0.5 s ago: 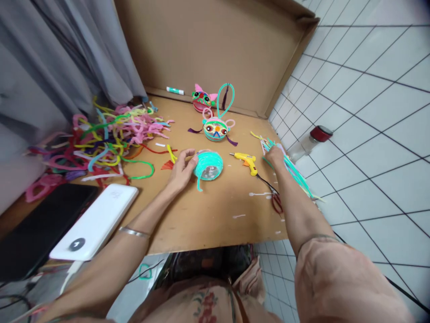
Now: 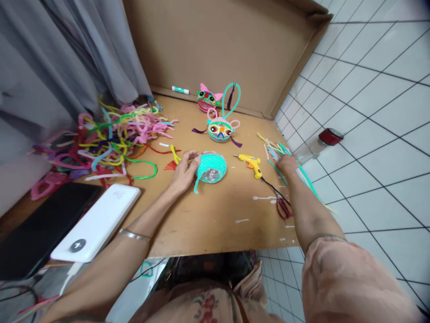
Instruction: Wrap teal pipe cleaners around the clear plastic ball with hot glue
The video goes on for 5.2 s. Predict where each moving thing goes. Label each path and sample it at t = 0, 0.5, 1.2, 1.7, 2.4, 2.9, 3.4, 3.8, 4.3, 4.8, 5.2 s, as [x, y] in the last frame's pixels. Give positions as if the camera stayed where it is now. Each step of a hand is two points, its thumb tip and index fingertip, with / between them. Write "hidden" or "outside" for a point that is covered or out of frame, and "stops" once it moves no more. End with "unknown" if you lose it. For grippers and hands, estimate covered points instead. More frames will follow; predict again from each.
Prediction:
long translucent glue stick: hidden [299, 123] [266, 147] [280, 134] [371, 205] [379, 203] [371, 234] [372, 234] [349, 231] [357, 223] [348, 217]
left hand: [199, 158]/[198, 153] [199, 158]/[197, 152] [227, 168]/[227, 160] [262, 166]/[255, 164] [246, 160]/[253, 166] [247, 164]/[252, 168] [251, 166]/[253, 169] [252, 166]/[254, 169] [258, 172]/[259, 170] [260, 175]/[260, 171] [260, 175]/[261, 173]
right hand: [274, 161]/[283, 159] [293, 136]/[293, 134] [256, 170]/[262, 167] [253, 171]/[265, 178] [338, 182]/[317, 177] [345, 180]/[324, 176] [287, 170]/[286, 168] [285, 169]/[287, 168] [281, 170]/[283, 170] [285, 170]/[285, 172] [284, 169]/[282, 175]

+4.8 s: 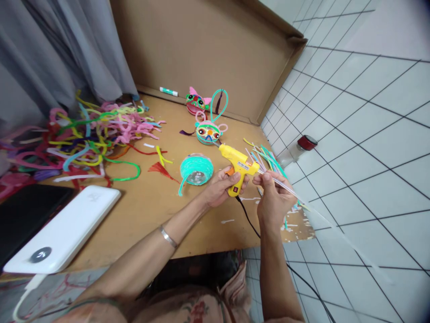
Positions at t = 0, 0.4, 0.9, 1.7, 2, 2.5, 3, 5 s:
long translucent glue stick: [324, 217] [317, 212] [304, 208] [271, 173] [273, 171] [270, 180] [276, 180] hidden
left hand: [243, 175]/[245, 173] [244, 176]/[245, 174] [244, 174]/[243, 172] [241, 162]/[238, 165] [241, 164]/[239, 165] [243, 170]/[235, 167] [246, 172]/[240, 167] [249, 192]/[248, 177]
right hand: [266, 172]/[267, 173] [265, 171]/[264, 176] [263, 170]/[260, 175] [231, 178]/[237, 170] [237, 175]/[239, 169] [234, 178]/[238, 172] [253, 165]/[254, 168] unknown

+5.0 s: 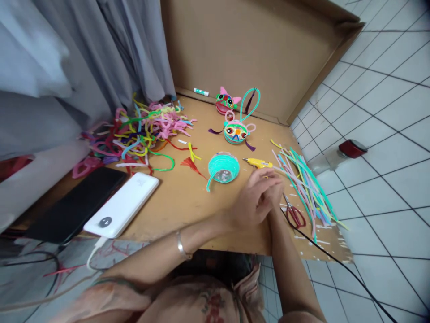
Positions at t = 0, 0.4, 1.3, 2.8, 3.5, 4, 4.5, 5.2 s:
left hand: [279, 198]/[280, 181] [223, 155]/[224, 149] [229, 180]/[231, 151] [226, 171]/[226, 156] [225, 170]/[226, 154] [225, 162]/[224, 154] [220, 163]/[221, 155] [219, 163]/[226, 154]

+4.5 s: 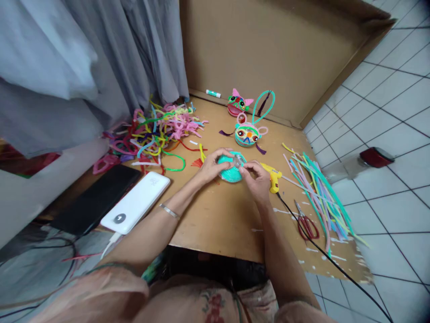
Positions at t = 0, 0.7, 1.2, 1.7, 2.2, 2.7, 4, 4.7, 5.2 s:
clear plastic ball wrapped in teal pipe cleaners: [232, 167] [235, 167] [235, 168] [236, 167] [234, 166] [233, 162] [231, 162] [231, 162] [223, 154]
teal pipe cleaner: hidden hidden hidden hidden hidden hidden [341, 170] [278, 226] [254, 236]
left hand: [231, 166]/[232, 159] [231, 167]/[237, 158] [232, 167]/[238, 156] [239, 181]/[237, 156] [238, 177]/[233, 155] [236, 174]/[232, 153] [235, 173]/[231, 152] [235, 173]/[229, 151] [230, 162]/[220, 143]
right hand: [240, 168]/[240, 170] [249, 163]/[247, 167] [251, 163]/[248, 167] [251, 161]/[246, 168] [281, 149]/[276, 151] unknown

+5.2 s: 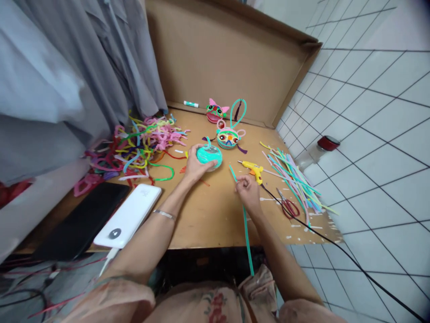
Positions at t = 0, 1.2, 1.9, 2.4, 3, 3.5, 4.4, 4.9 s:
clear plastic ball wrapped in teal pipe cleaners: [209, 157] [210, 159] [212, 160] [216, 165] stops
yellow hot glue gun: [253, 170] [254, 167] [257, 152] [251, 152] [246, 152] [239, 152] stops
long translucent glue stick: [284, 179] [286, 178] [293, 155] [287, 152] [288, 150] [289, 146] stops
teal pipe cleaner: [245, 220] [229, 183] stops
left hand: [216, 163]/[204, 147] [216, 164]/[205, 148] [216, 165]/[208, 150] [218, 170]/[217, 154] [212, 153]/[214, 157] [206, 149]/[214, 154] stops
right hand: [236, 181]/[235, 179] [250, 169]/[261, 171] [251, 159]/[261, 155] [245, 160]/[256, 156] [242, 160]/[251, 156] [238, 161]/[246, 155] stops

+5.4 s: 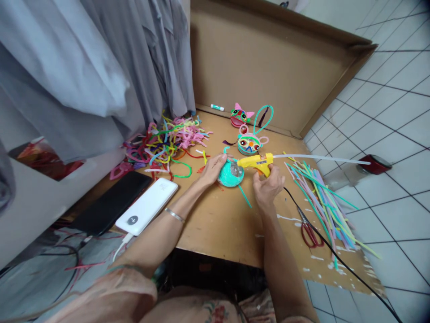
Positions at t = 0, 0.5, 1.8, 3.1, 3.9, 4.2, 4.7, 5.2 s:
yellow hot glue gun: [257, 162] [257, 162] [258, 164] [256, 165] [254, 167] [254, 166] [257, 166] [278, 166]
long translucent glue stick: [322, 158] [323, 158] [324, 157] [316, 152] [314, 140] [309, 146] [312, 144] [320, 176]
right hand: [259, 173]/[264, 166] [259, 173]/[264, 167] [259, 173]/[265, 169] [258, 174]/[264, 169] [258, 177]/[262, 170] [257, 176]/[262, 169] [259, 176]/[264, 169] [273, 170]/[282, 171]

